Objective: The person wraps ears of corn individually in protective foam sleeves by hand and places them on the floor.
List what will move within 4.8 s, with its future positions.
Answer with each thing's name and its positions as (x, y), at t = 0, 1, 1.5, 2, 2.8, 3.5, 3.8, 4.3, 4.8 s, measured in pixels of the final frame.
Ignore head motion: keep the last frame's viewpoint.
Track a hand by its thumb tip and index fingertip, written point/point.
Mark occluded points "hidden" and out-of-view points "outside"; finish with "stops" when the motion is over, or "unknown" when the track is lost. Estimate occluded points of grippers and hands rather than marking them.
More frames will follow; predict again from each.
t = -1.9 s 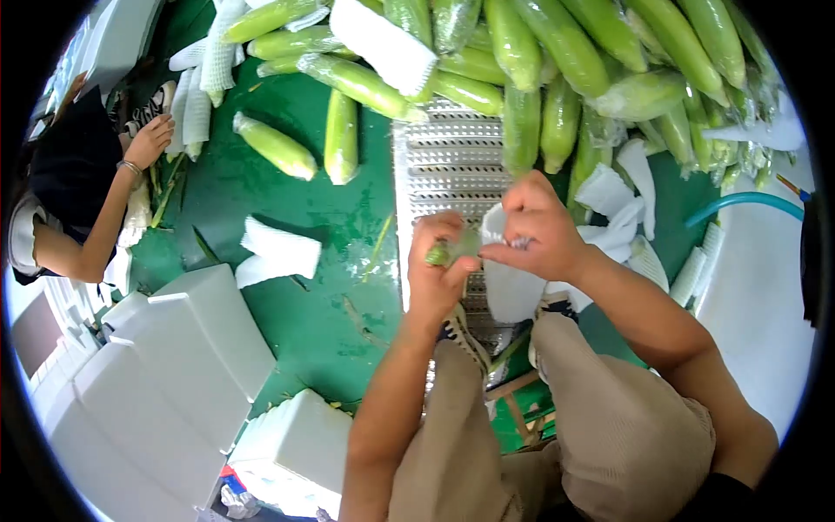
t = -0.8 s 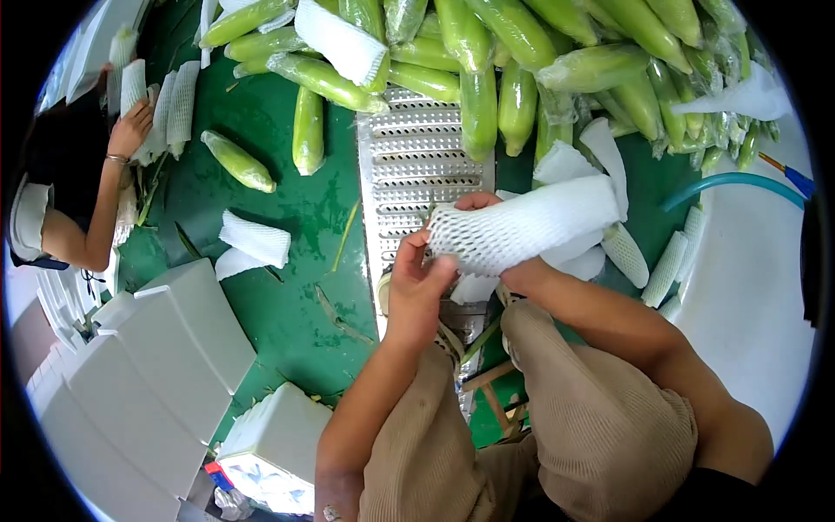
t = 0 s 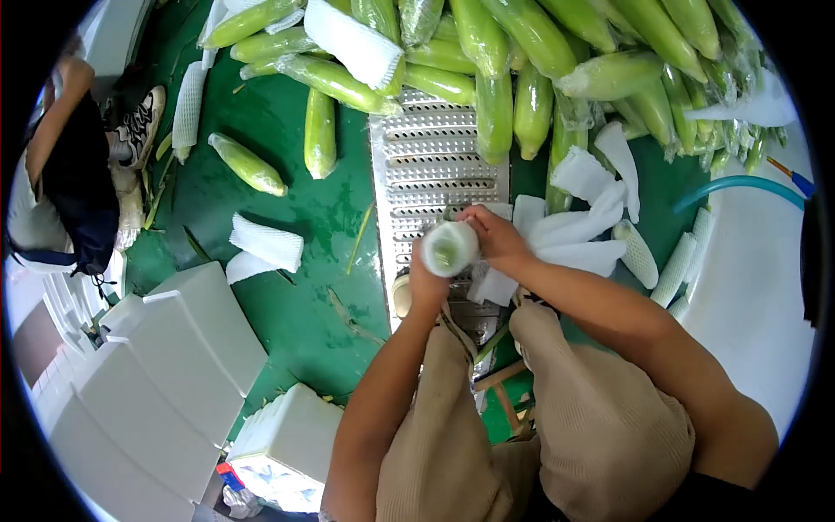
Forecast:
plastic-wrapped ear of corn: (447, 248) (220, 98) stops
white foam net sleeve: (449, 248) (218, 97) stops
plastic-wrapped ear of corn: (248, 164) (248, 164) (248, 164) (327, 194) (443, 239) (424, 244) (314, 165) (247, 134) (247, 134)
white foam net sleeve: (267, 243) (444, 273) (394, 269) (413, 283) (578, 271) (428, 243) (316, 163) (244, 137) (244, 137)
white foam net sleeve: (250, 266) (250, 266) (250, 266) (250, 266) (250, 266) (250, 266) (250, 266) (335, 231) (354, 235)
left hand: (442, 252)/(437, 240) (389, 263)/(377, 240) (302, 184)/(279, 191) (334, 218)/(312, 187) (469, 268)/(478, 246) (448, 264)/(438, 237) (311, 229)/(309, 209) (363, 251)/(365, 239) (365, 246)/(347, 226)
right hand: (470, 219)/(465, 217) (398, 253)/(374, 234) (409, 246)/(425, 219) (446, 232)/(434, 218) (498, 230)/(473, 209) (464, 209)/(459, 207) (372, 214)/(353, 193) (422, 247)/(405, 219) (408, 227)/(407, 202)

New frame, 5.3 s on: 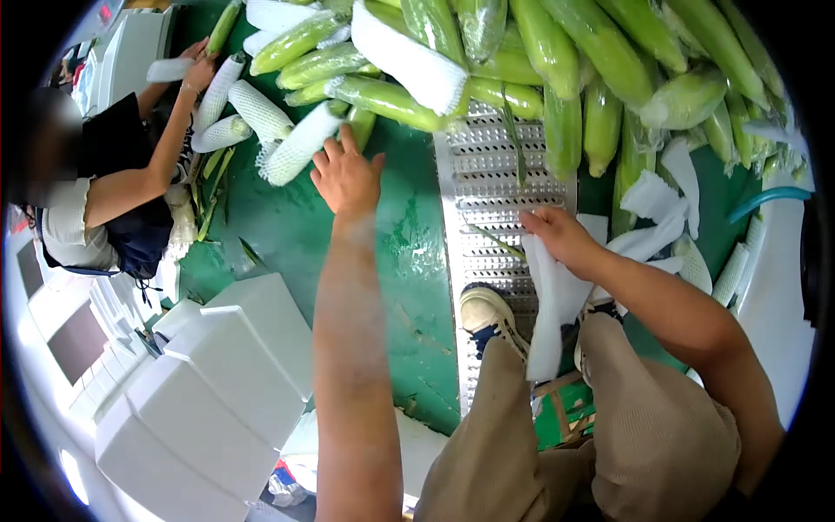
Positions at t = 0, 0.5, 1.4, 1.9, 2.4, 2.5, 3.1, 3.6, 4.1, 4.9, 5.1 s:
plastic-wrapped ear of corn: (360, 127) (437, 199) (512, 269) (425, 223) (376, 199) (327, 203) stops
white foam net sleeve: (545, 300) (544, 307) (563, 351) (468, 289) (379, 201) (326, 207) stops
plastic-wrapped ear of corn: (391, 103) (391, 103) (391, 103) (391, 103) (391, 103) (391, 103) (391, 103) (391, 103) (407, 115) (397, 146) (395, 154)
white foam net sleeve: (407, 60) (407, 60) (407, 60) (407, 60) (407, 60) (407, 60) (490, 204) (470, 262) (443, 220) (596, 158) (508, 176)
left hand: (373, 159)/(344, 129) (456, 193)/(414, 171) (527, 268)/(513, 240) (464, 289)/(471, 259) (431, 245)/(429, 241) (448, 240)/(445, 233) (483, 215)/(462, 177) (460, 198)/(465, 196) (386, 110)/(382, 121) (520, 212)/(534, 185) (479, 200)/(492, 170)
right hand: (520, 216)/(534, 236) (516, 219)/(540, 234) (555, 268)/(564, 252) (496, 243)/(486, 237) (451, 236)/(443, 227) (459, 237)/(452, 227) (489, 188)/(483, 142) (485, 225)/(475, 188) (514, 223)/(517, 199) (555, 178)/(540, 143) (541, 159)/(528, 150)

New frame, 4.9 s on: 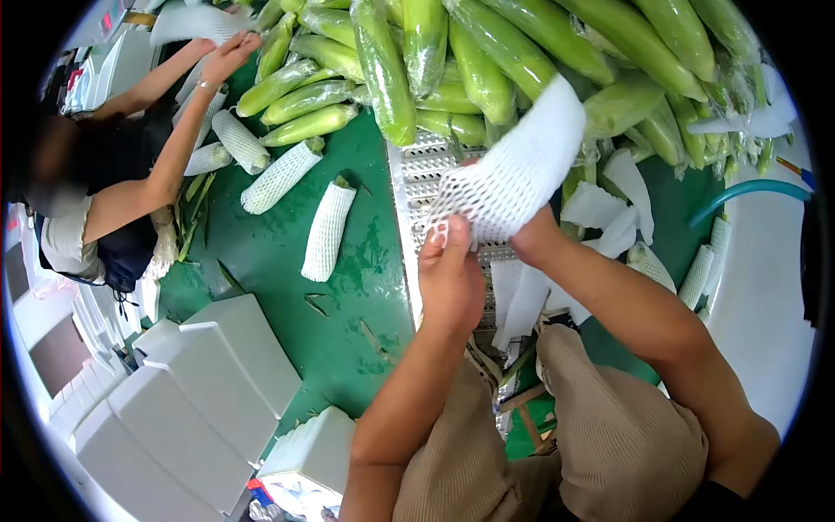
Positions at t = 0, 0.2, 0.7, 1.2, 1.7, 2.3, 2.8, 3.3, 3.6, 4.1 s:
plastic-wrapped ear of corn: (356, 173) (354, 180) (348, 196) (204, 239) (204, 239) (204, 239) (204, 239) hidden hidden hidden
white foam net sleeve: (511, 170) (443, 194) (345, 197) (204, 242) (204, 242) (204, 242) (204, 242) hidden hidden hidden
plastic-wrapped ear of corn: (384, 76) (384, 76) (384, 76) (384, 76) (384, 76) (384, 76) (392, 167) (394, 200) (412, 233) (372, 283)
white foam net sleeve: hidden hidden hidden (576, 221) (464, 315) (449, 260) (318, 98) (406, 235) (408, 226) (368, 283)
left hand: (448, 222)/(463, 200) (420, 217)/(433, 191) (411, 233)/(400, 220) (519, 257)/(514, 226) (462, 255)/(446, 246) (429, 261)/(433, 253) (322, 126)/(334, 117) (356, 200)/(371, 195) (376, 198)/(381, 192) (514, 300)/(504, 284)
right hand: (481, 192)/(471, 164) (476, 178)/(465, 172) (402, 231)/(392, 224) (577, 238)/(587, 217) (499, 243)/(468, 230) (458, 240)/(461, 235) (349, 101)/(356, 106) (407, 153)/(411, 157) (417, 178)/(419, 179) (525, 296)/(515, 282)

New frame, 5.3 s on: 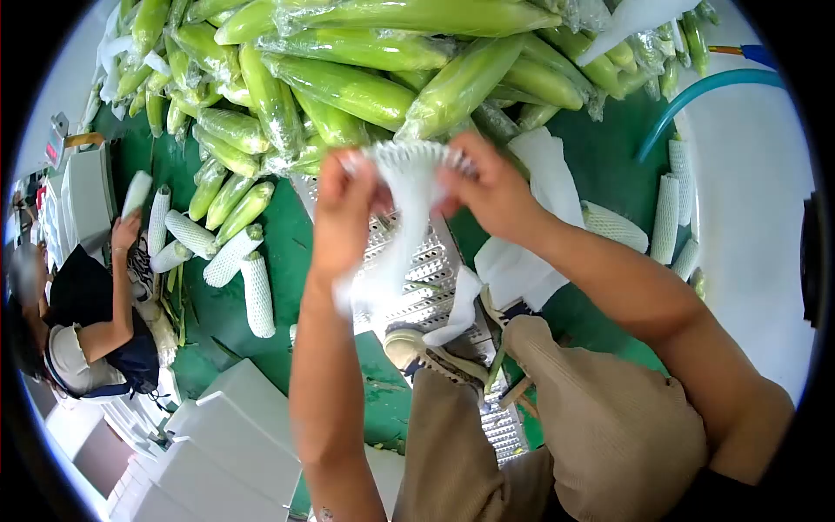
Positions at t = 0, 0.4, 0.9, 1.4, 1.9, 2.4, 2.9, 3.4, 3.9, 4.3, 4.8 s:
plastic-wrapped ear of corn: (459, 86) (518, 84) (505, 140) (333, 305) (340, 272) (353, 339) (423, 311) (223, 247) stops
white foam net sleeve: (398, 222) (541, 210) (576, 291) (421, 280) (429, 297) (398, 293) (420, 306) (218, 246) stops
white foam net sleeve: (458, 308) (458, 308) (458, 308) (458, 308) (458, 308) (458, 308) (463, 316) (468, 325) (428, 334) (415, 351) (456, 265)
left hand: (366, 165)/(366, 162) (473, 110)/(484, 107) (518, 228)/(515, 203) (384, 293)/(383, 287) (298, 268)/(285, 278) (365, 360)/(357, 333) (383, 311)/(366, 295) (454, 332)/(434, 306) (372, 316)/(370, 304) (393, 286)/(394, 273) (391, 155)/(348, 156)
right hand: (446, 172)/(453, 168) (543, 119)/(531, 108) (540, 198)/(537, 190) (406, 271)/(403, 269) (381, 275)/(374, 257) (353, 304)/(351, 292) (395, 279)/(392, 280) (461, 312)/(445, 301) (400, 294)/(383, 267) (394, 300)/(402, 278) (423, 221)/(417, 223)

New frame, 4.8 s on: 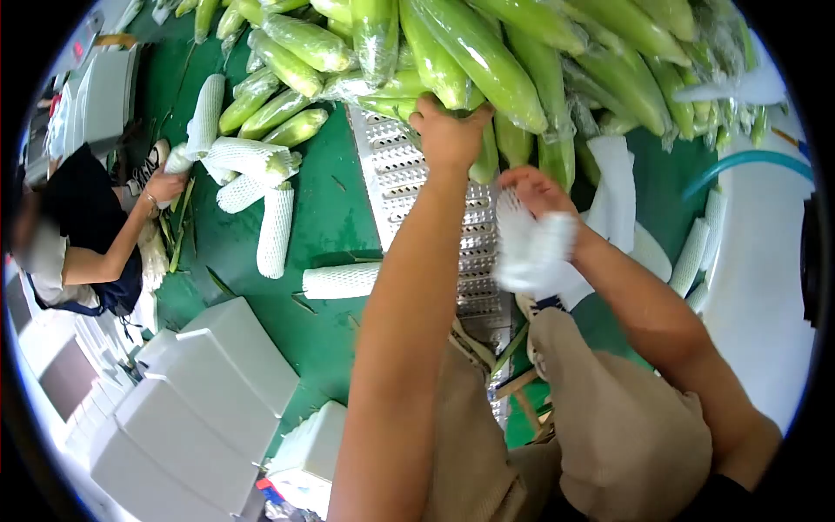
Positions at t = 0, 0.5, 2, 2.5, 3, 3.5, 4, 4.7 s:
plastic-wrapped ear of corn: (480, 146) hidden (454, 243) (293, 280) stops
white foam net sleeve: (532, 245) (525, 249) (455, 241) (291, 285) stops
plastic-wrapped ear of corn: (485, 63) (485, 63) (485, 63) (485, 63) (485, 63) (485, 63) (485, 63) (467, 251)
white foam net sleeve: hidden hidden (564, 237) (564, 237) (519, 295) (538, 291) (563, 193) (474, 298)
left hand: (482, 117)/(431, 103) (491, 246)/(485, 217) (412, 240)/(418, 248) (407, 273)/(399, 265) (500, 289)/(479, 244) (500, 236)/(505, 235) (531, 189)/(535, 178) (455, 266)/(458, 265)
right hand: (516, 192)/(502, 192) (506, 217)/(492, 204) (460, 227)/(458, 220) (481, 261)/(466, 237) (494, 268)/(496, 247) (551, 258)/(550, 242) (582, 156)/(585, 151) (490, 233)/(489, 245)

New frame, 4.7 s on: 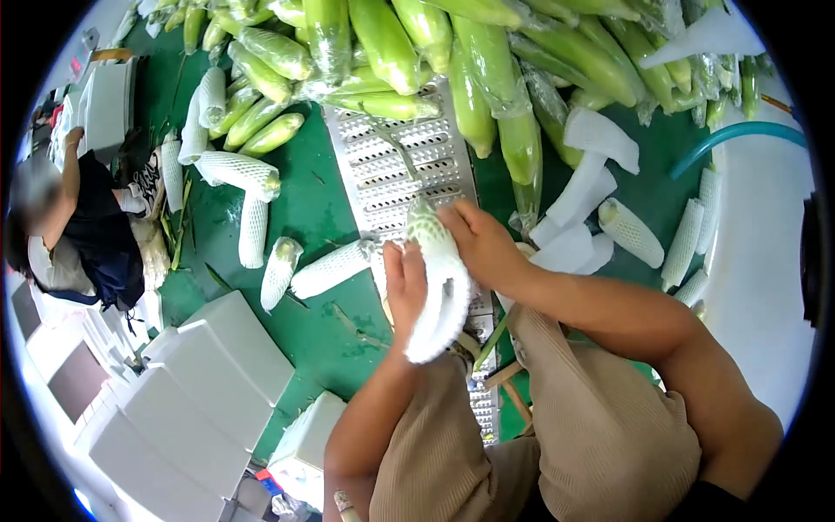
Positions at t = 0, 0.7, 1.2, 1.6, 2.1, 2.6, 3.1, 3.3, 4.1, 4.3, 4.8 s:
plastic-wrapped ear of corn: (425, 232) (383, 242) (240, 175) stops
white foam net sleeve: (437, 281) (379, 238) (238, 176) stops
plastic-wrapped ear of corn: (518, 137) (518, 137) (518, 137) (518, 137) (518, 137) (523, 107) (494, 247) (475, 224) (348, 166) stops
white foam net sleeve: (561, 251) (544, 266) (536, 273) (563, 268) (575, 315) (556, 185) (512, 227) (486, 204) (341, 162) stops
plastic-wrapped ear of corn: (472, 111) (472, 111) (472, 111) (472, 111) (472, 111) (472, 111) (472, 111) (472, 111) (472, 111) (502, 204) (494, 185)
left hand: (407, 246)/(411, 245) (333, 238)/(352, 218) (462, 279)/(461, 271) (519, 280)/(510, 243) (529, 279)/(537, 261) (509, 153)/(506, 147) (451, 223)/(461, 220) (423, 209)/(438, 214) (435, 241)/(425, 238) (484, 255)/(464, 236) (491, 233)/(477, 196)
right hand: (439, 213)/(445, 225) (365, 168)/(367, 173) (528, 270)/(517, 249) (549, 268)/(554, 248) (540, 276)/(527, 250) (552, 149)/(557, 148) (503, 210)/(492, 226) (490, 214)/(481, 210) (459, 226)/(439, 218) (579, 235)/(571, 215) (580, 218)/(565, 209)

